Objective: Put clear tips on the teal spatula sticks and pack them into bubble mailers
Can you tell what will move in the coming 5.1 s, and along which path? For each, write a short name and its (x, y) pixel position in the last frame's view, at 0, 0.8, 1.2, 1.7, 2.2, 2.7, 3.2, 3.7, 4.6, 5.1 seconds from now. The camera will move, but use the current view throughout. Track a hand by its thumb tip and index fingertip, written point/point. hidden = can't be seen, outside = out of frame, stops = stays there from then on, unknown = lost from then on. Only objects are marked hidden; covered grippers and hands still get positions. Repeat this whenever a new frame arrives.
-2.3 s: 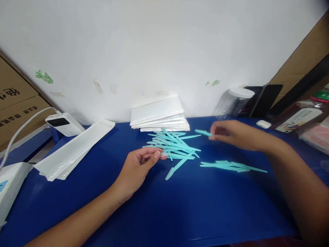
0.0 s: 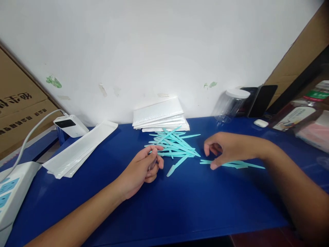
teal spatula stick: (220, 163) (187, 136) (184, 137) (184, 137) (184, 136) (184, 135) (185, 134) (178, 142) hidden hidden
teal spatula stick: (247, 165) (247, 165) (247, 165) (247, 165) (247, 165) (247, 165) (247, 165) (247, 165) (247, 165) (212, 142)
left hand: (161, 149)/(164, 151) (154, 155)/(155, 155) (159, 144)/(159, 156) (160, 146)/(159, 152) (160, 145)/(159, 146) (161, 146)/(161, 148) (159, 144)/(159, 146) (161, 146)/(160, 151) (155, 156)/(160, 152) (157, 144)/(160, 152)
right hand: (212, 170)/(209, 159) (198, 124)/(197, 130) (194, 127)/(190, 132) (194, 128)/(190, 133) (194, 126)/(191, 131) (193, 129)/(189, 134) (196, 127)/(193, 132) (187, 138)/(182, 141) (233, 161)/(233, 157) (206, 142)/(208, 143)

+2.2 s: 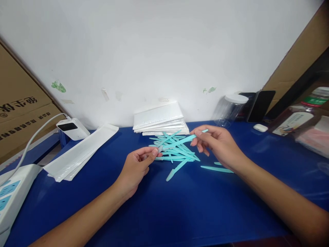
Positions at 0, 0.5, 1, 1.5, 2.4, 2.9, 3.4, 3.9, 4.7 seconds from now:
teal spatula stick: (184, 141) (184, 139) (185, 138) (178, 147) hidden hidden hidden hidden hidden
teal spatula stick: (244, 169) (244, 169) (244, 169) (244, 169) (244, 169) (212, 146) (180, 159) (179, 167) hidden
left hand: (160, 149)/(159, 150) (161, 150)/(161, 152) (159, 148)/(159, 150) (161, 150)/(160, 155) (155, 160)/(160, 156) (157, 148)/(160, 156) (157, 145)/(166, 160) (159, 148)/(169, 163) (163, 153)/(166, 161)
right hand: (193, 131)/(191, 135) (192, 134)/(189, 138) (195, 132)/(192, 137) (187, 142)/(182, 145) (233, 166)/(234, 162) (206, 146)/(208, 147) (183, 161)/(180, 161) (183, 171)/(177, 170) (185, 146)/(178, 142)

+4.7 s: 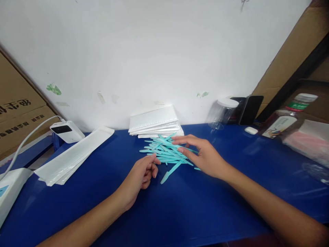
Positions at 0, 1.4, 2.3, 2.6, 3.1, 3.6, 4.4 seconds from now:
teal spatula stick: hidden (184, 148) (178, 153) (177, 154) (178, 143) (176, 146) (174, 154)
clear plastic tip: hidden (166, 168) (163, 167) (155, 158) (151, 150) (153, 151) (156, 158)
left hand: (157, 156)/(160, 164) (170, 174)/(166, 168) (165, 169)/(161, 158) (157, 157)/(151, 151) (149, 149)/(148, 149) (152, 150)/(150, 152) (155, 155)/(152, 155)
right hand: (178, 149)/(171, 145) (194, 134)/(192, 139) (184, 145)/(182, 150) (180, 152)/(181, 157) (185, 144)/(182, 143) (185, 148)/(181, 144) (180, 155)/(176, 152)

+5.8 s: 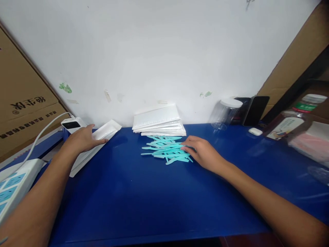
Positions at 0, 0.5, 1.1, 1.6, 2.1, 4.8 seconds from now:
white bubble mailer: (91, 144) (126, 143) (138, 144) (141, 143) (144, 146) hidden
bunch of teal spatula sticks: (172, 147) (178, 136) (176, 135) (173, 139) (173, 140) hidden
left hand: (108, 138)/(95, 127) (134, 150)/(139, 129) (141, 152)/(145, 131) (144, 152)/(144, 127) (149, 155)/(147, 127) unknown
right hand: (182, 148)/(179, 150) (188, 138)/(186, 142) (186, 139)/(188, 148) (181, 143)/(181, 152) (181, 142)/(177, 145) (177, 157)/(177, 156)

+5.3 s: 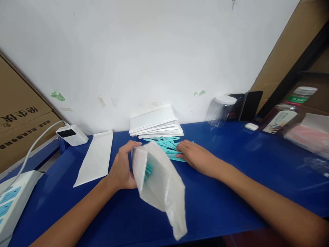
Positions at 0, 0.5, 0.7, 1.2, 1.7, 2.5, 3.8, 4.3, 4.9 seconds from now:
white bubble mailer: hidden (153, 166) (141, 135) (143, 138) (154, 154) (163, 155) hidden (146, 136) (147, 142)
bunch of teal spatula sticks: (172, 151) (182, 128) (189, 117) (183, 127) (186, 143) (193, 137) hidden hidden hidden
bunch of teal spatula sticks: hidden hidden hidden hidden hidden hidden (163, 152) (189, 115) (184, 135)
right hand: (176, 154)/(181, 157) (189, 132)/(191, 140) (196, 124)/(198, 135) (191, 130)/(193, 138) (184, 147)/(181, 142) (189, 136)/(181, 132) (170, 154)/(173, 159) (198, 122)/(200, 129) (198, 136)/(202, 144)

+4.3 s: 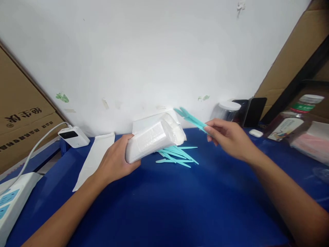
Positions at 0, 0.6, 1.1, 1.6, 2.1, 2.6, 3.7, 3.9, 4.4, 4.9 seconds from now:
white bubble mailer: (149, 141) (150, 147) (160, 155) (170, 164) (163, 152) (171, 159) (171, 151) (170, 152) (166, 159) (166, 157)
bunch of teal spatula sticks: (194, 121) (189, 141) (190, 144) (182, 137) (174, 130) (194, 140) hidden hidden hidden hidden
left hand: (138, 158)/(134, 139) (141, 161)/(139, 141) (147, 167)/(149, 148) (166, 178)/(163, 160) (164, 171)/(147, 151) (169, 194)/(159, 145) (172, 181)/(176, 166) (173, 183)/(176, 164) (169, 174)/(174, 164) (164, 167)/(171, 164)
right hand: (204, 129)/(205, 135) (204, 143)/(207, 151) (193, 141)/(188, 142) (205, 154)/(184, 130) (192, 153)/(187, 131) (177, 165)/(176, 168) (171, 174)/(169, 164) (170, 174)/(169, 168) (172, 166)/(176, 170) (171, 170)/(172, 176)

